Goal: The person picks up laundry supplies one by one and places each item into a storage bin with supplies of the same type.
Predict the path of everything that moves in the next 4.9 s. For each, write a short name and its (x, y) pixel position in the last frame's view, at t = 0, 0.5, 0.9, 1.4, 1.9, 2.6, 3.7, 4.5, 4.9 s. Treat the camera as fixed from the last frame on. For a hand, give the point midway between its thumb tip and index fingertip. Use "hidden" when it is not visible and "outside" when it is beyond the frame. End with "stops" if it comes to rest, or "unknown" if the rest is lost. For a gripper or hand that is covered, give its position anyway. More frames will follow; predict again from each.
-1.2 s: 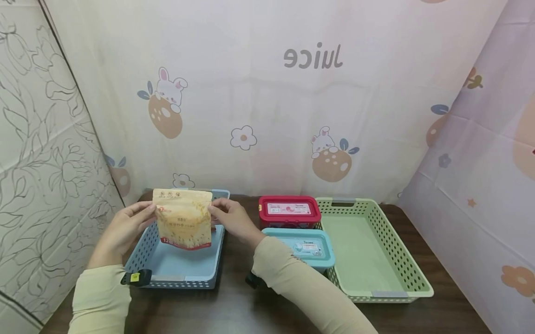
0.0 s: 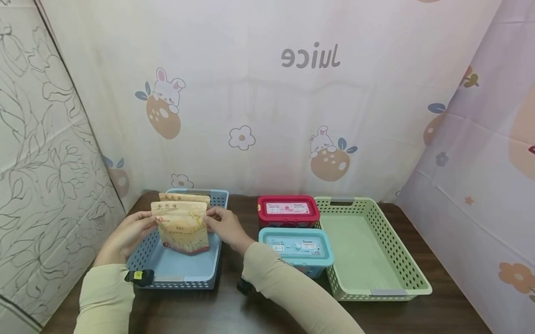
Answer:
left hand: (162, 217) (162, 218) (160, 218) (161, 217) (162, 216) (159, 210) (155, 196) (178, 199) (199, 205)
right hand: (210, 219) (209, 220) (209, 220) (208, 223) (208, 222) (210, 217) (216, 210) (236, 211) (252, 212)

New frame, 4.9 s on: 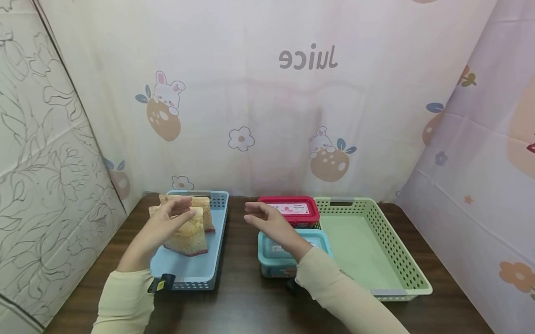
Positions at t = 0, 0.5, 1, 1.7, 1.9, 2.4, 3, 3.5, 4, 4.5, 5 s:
left hand: (199, 206) (224, 212) (244, 217) (262, 225) (265, 227) (270, 231) (271, 234) (272, 238) (272, 240) stops
right hand: (252, 212) (274, 216) (293, 219) (309, 222) (314, 224) (326, 227) (334, 233) (333, 241) stops

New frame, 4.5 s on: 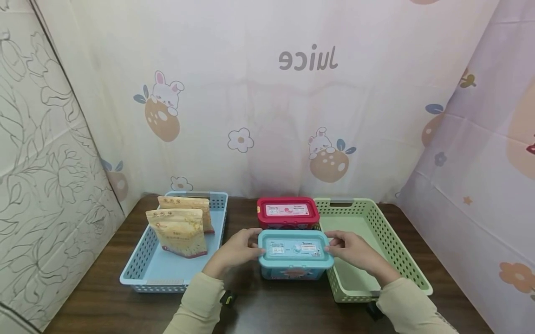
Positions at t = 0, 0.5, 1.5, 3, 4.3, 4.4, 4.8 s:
light blue laundry pod box: (295, 254) (292, 255) (280, 254) stops
left hand: (272, 243) (269, 243) (257, 243) stops
right hand: (333, 244) (330, 244) (317, 243) stops

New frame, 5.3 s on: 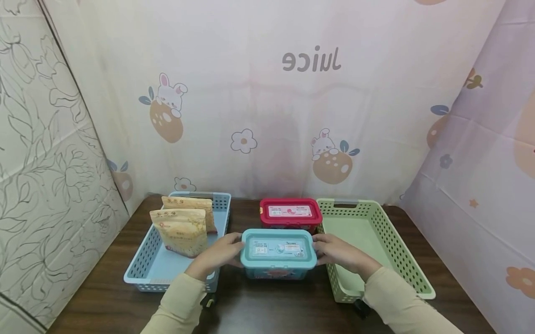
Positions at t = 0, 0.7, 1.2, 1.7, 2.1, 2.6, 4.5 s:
light blue laundry pod box: (278, 253) (280, 240) (282, 233) (287, 227) (290, 225) (304, 222) (377, 224)
left hand: (253, 242) (253, 226) (252, 218) (255, 214) (259, 212) (273, 208) (349, 208)
right hand: (317, 245) (324, 229) (327, 223) (333, 217) (336, 216) (349, 214) unknown

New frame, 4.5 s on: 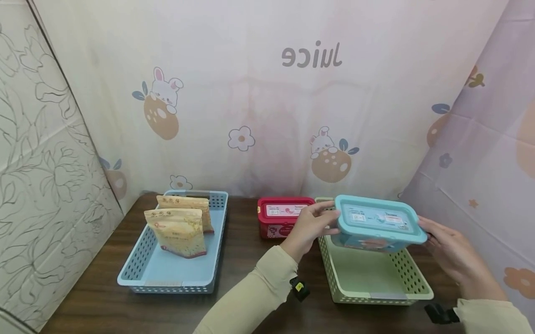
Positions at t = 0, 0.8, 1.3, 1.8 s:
light blue laundry pod box: (378, 225) (369, 220) (362, 214) (361, 214)
left hand: (349, 208) (345, 206) (340, 202) (339, 202)

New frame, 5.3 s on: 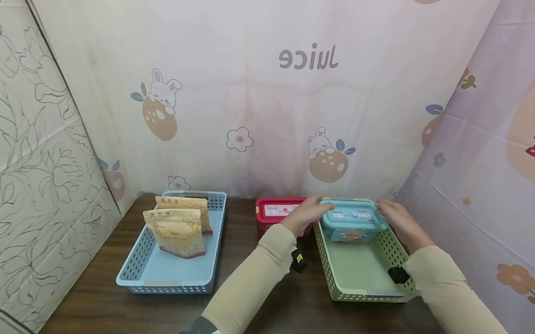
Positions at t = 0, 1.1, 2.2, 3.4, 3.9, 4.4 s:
left hand: (339, 201) (286, 189) (271, 201) (269, 207) (266, 208) (260, 208)
right hand: (387, 200) (335, 198) (319, 204) (319, 209) (317, 210) (312, 211)

